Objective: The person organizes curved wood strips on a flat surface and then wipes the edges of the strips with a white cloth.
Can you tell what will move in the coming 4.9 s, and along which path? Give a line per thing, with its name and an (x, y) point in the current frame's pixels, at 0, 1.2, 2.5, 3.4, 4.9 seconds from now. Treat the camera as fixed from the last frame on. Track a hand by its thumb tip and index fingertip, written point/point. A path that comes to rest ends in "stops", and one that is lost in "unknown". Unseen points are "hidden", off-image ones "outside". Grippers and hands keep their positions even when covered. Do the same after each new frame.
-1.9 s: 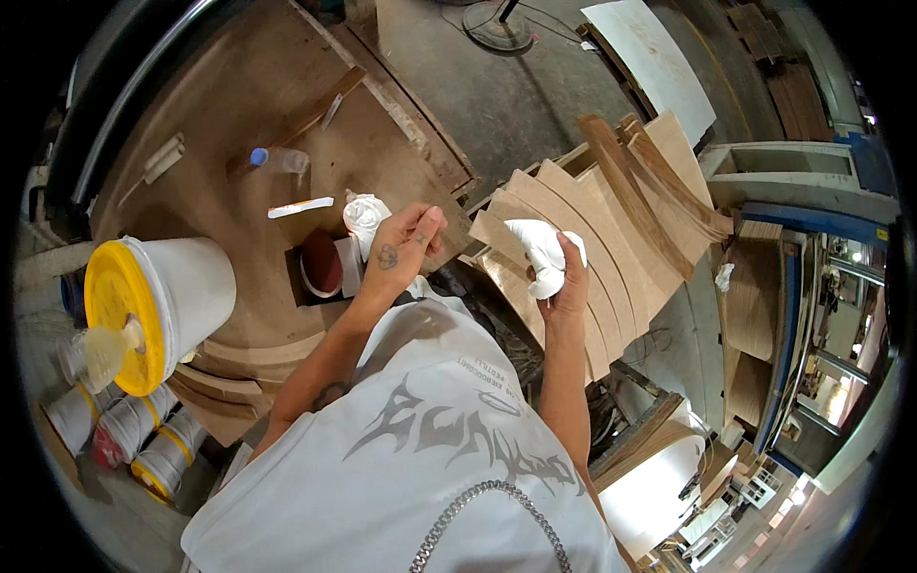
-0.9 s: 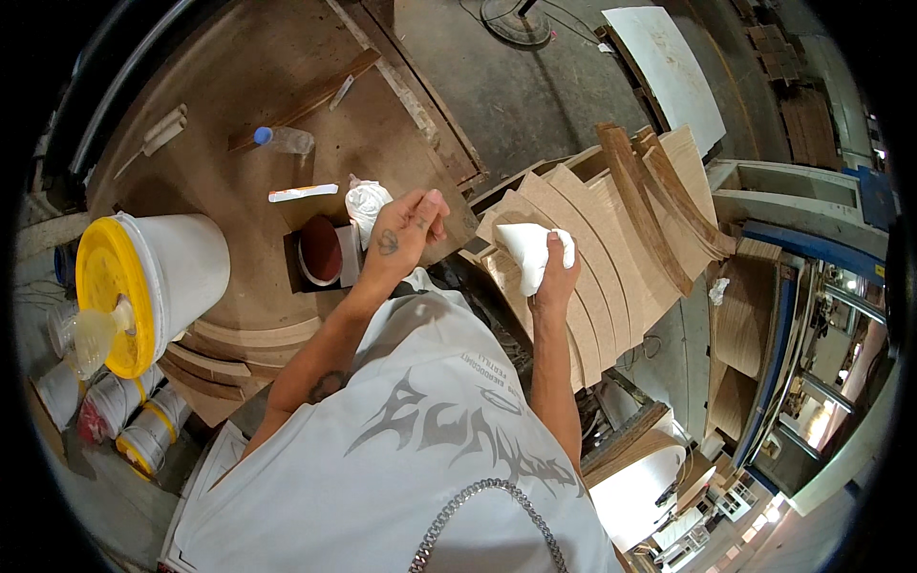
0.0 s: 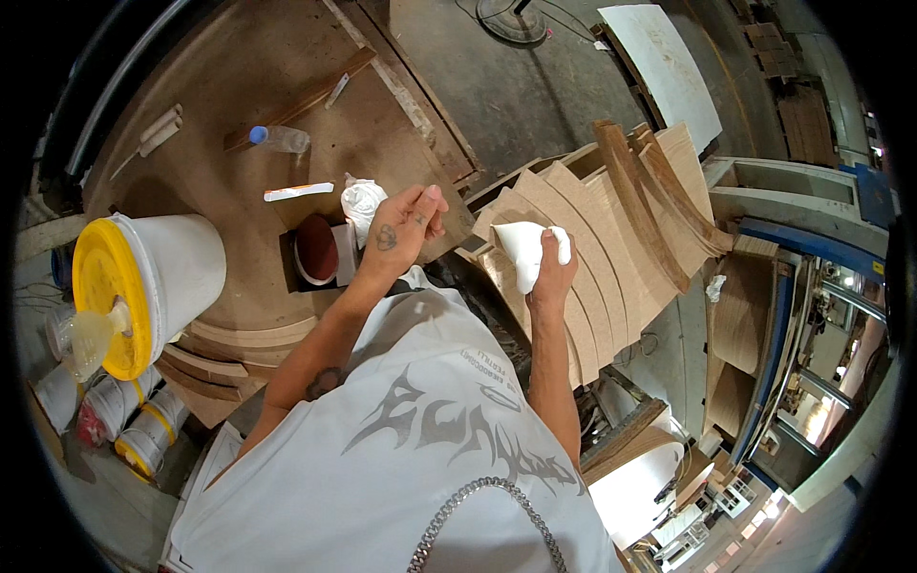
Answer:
white glue piping bag: (527, 251) (550, 276) (576, 332) (585, 372) (580, 402)
left hand: (436, 190)/(443, 214) (457, 206)/(455, 217) (506, 224)/(488, 238) (540, 236)/(517, 246) (541, 236)/(522, 245)
right hand: (548, 233)/(542, 231) (573, 263)/(566, 262) (596, 328)/(589, 329) (604, 373)/(596, 374) (600, 407)/(593, 405)

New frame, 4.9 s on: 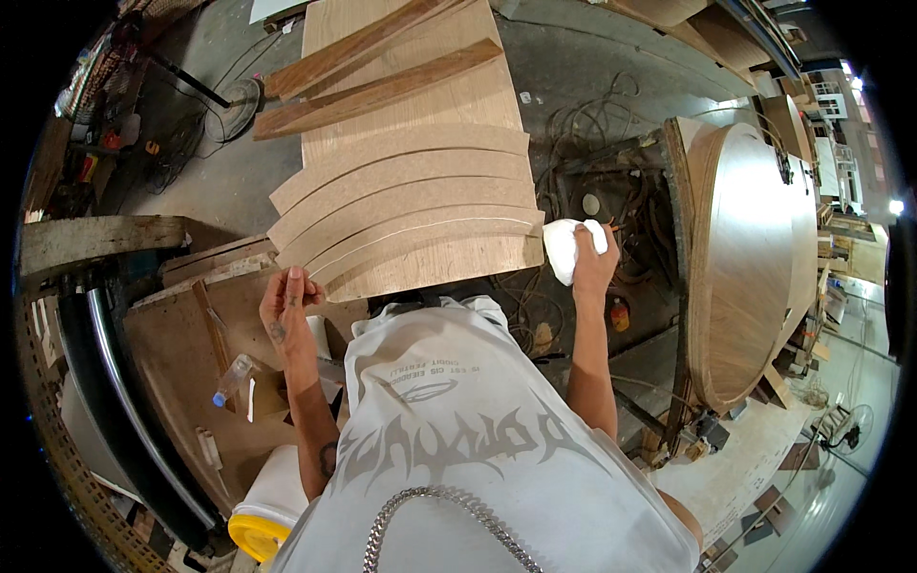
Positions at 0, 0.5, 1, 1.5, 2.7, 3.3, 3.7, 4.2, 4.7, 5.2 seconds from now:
white glue piping bag: (567, 245) (582, 265) (572, 276) (559, 275) (507, 286) (523, 266) (484, 236) (336, 243) (325, 237) (324, 237)
left hand: (293, 270)/(308, 280) (421, 257)/(417, 245) (489, 291)/(485, 266) (471, 276)/(473, 269) (381, 294)/(399, 292) (309, 295)/(332, 280) (228, 319)/(255, 331) (242, 339)/(260, 352) (235, 348)/(257, 360) (239, 342)/(256, 347)
right hand: (586, 226)/(585, 228) (629, 241)/(598, 206) (622, 264)/(596, 213) (603, 267)/(583, 215) (559, 269)/(531, 223) (601, 233)/(555, 174) (556, 200)/(482, 163) (323, 233)/(327, 218) (314, 223)/(318, 215) (312, 222)/(317, 213)

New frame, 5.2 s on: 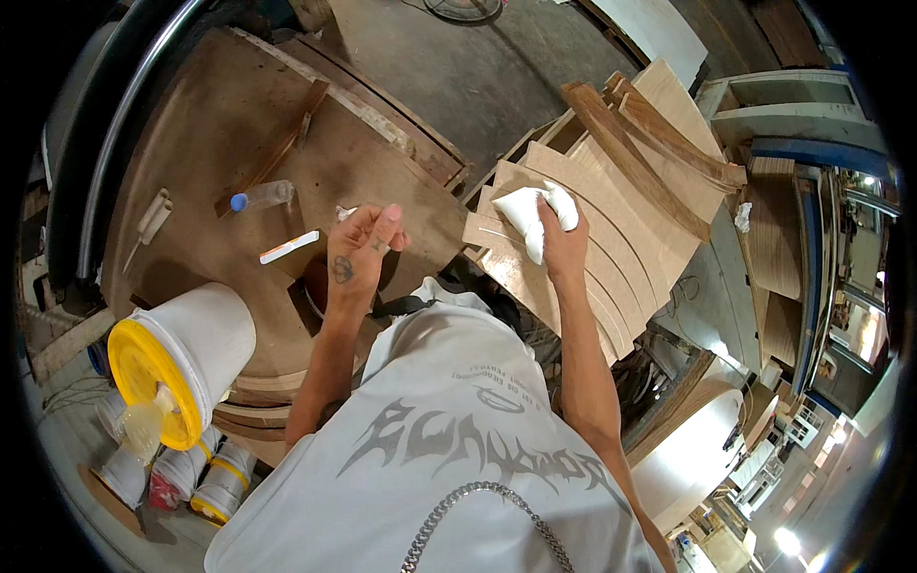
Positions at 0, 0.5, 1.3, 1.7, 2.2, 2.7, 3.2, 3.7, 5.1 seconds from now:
white glue piping bag: (530, 216) (530, 216) (547, 223) (560, 230) (580, 245) (597, 263) (610, 283) (619, 301) (634, 334)
left hand: (395, 210)/(399, 231) (394, 209)/(399, 233) (406, 211)/(411, 228) (418, 213)/(419, 232) (437, 215)/(431, 238) (468, 221)/(458, 242) (494, 222)/(480, 245) (504, 225)/(489, 246) (529, 232)/(509, 252)
right hand: (541, 201)/(542, 195) (540, 202)/(544, 192) (557, 210)/(560, 202) (571, 220)/(574, 213) (590, 237)/(593, 231) (608, 255)/(610, 253) (620, 278)/(621, 277) (631, 298)/(630, 297) (648, 330)/(647, 326)

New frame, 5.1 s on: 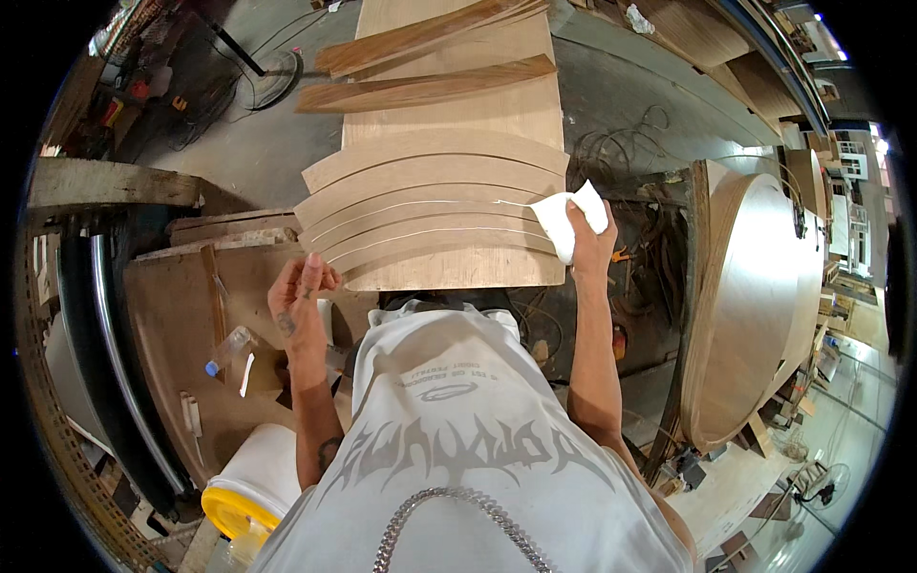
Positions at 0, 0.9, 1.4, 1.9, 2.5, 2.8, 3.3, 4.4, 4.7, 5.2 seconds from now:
white glue piping bag: (565, 219) (588, 231) (645, 233) (503, 190) (513, 190) (531, 192) (508, 164) (343, 179) (355, 174) (390, 160)
left hand: (312, 255)/(325, 276) (320, 251)/(331, 268) (306, 254)/(318, 275) (285, 285)/(298, 297) (286, 284)/(300, 298) (289, 280)/(303, 294) (286, 283)/(300, 295) (246, 330)/(268, 345) (245, 326)/(269, 343) (258, 315)/(276, 336)
right hand: (571, 204)/(576, 200) (598, 217)/(601, 214) (674, 226)/(652, 191) (492, 192)/(497, 175) (505, 191)/(512, 175) (520, 194)/(527, 178) (499, 163)/(507, 147) (334, 185)/(335, 168) (346, 180)/(345, 163) (381, 167)/(379, 148)

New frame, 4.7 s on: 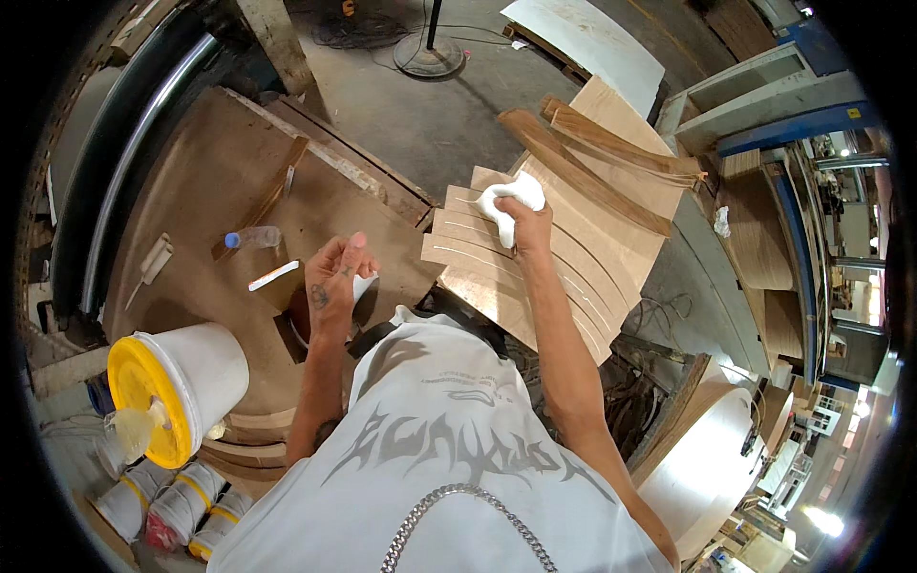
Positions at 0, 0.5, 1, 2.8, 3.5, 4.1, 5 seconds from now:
white glue piping bag: (507, 202) (540, 214) (573, 235) (633, 328) (639, 337) (696, 317) (520, 179)
left hand: (360, 237)/(362, 268) (377, 239)/(372, 269) (407, 241)/(402, 271) (473, 237)/(457, 262) (476, 235)/(459, 258) (419, 236)/(418, 251) (473, 296)/(450, 278)
right hand: (499, 200)/(505, 188) (532, 214)/(538, 200) (564, 235)/(574, 221) (633, 323)/(644, 316) (641, 332)/(649, 327) (714, 333)/(714, 296) (516, 159)/(521, 159)

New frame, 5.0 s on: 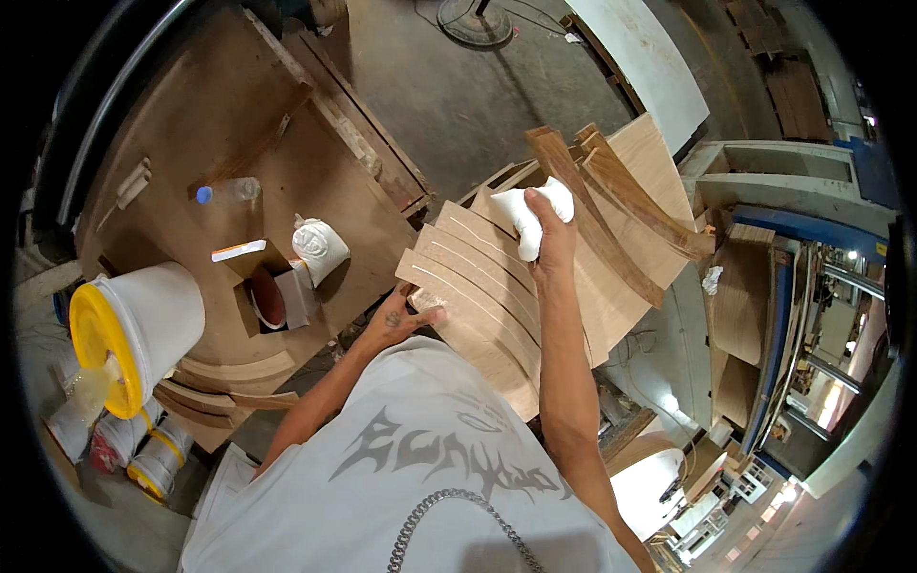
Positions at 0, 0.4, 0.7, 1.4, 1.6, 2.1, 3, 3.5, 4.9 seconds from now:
white glue piping bag: (530, 213) (525, 213) (527, 213) (534, 219) (536, 219) (538, 219) (566, 246) (589, 283) (613, 369)
left hand: (443, 316)/(425, 284) (444, 315)/(433, 288) (440, 314)/(431, 294) (439, 313)/(433, 288) (440, 312)/(435, 288) (439, 313)/(435, 285) (435, 308)/(428, 279) (426, 302)/(423, 282) (419, 297)/(417, 276)
right hand: (532, 193)/(538, 189) (524, 198)/(527, 195) (527, 200)/(533, 195) (535, 203)/(542, 196) (537, 205)/(543, 197) (537, 204)/(542, 199) (565, 236)/(567, 232) (593, 274)/(595, 269) (621, 363)/(621, 359)

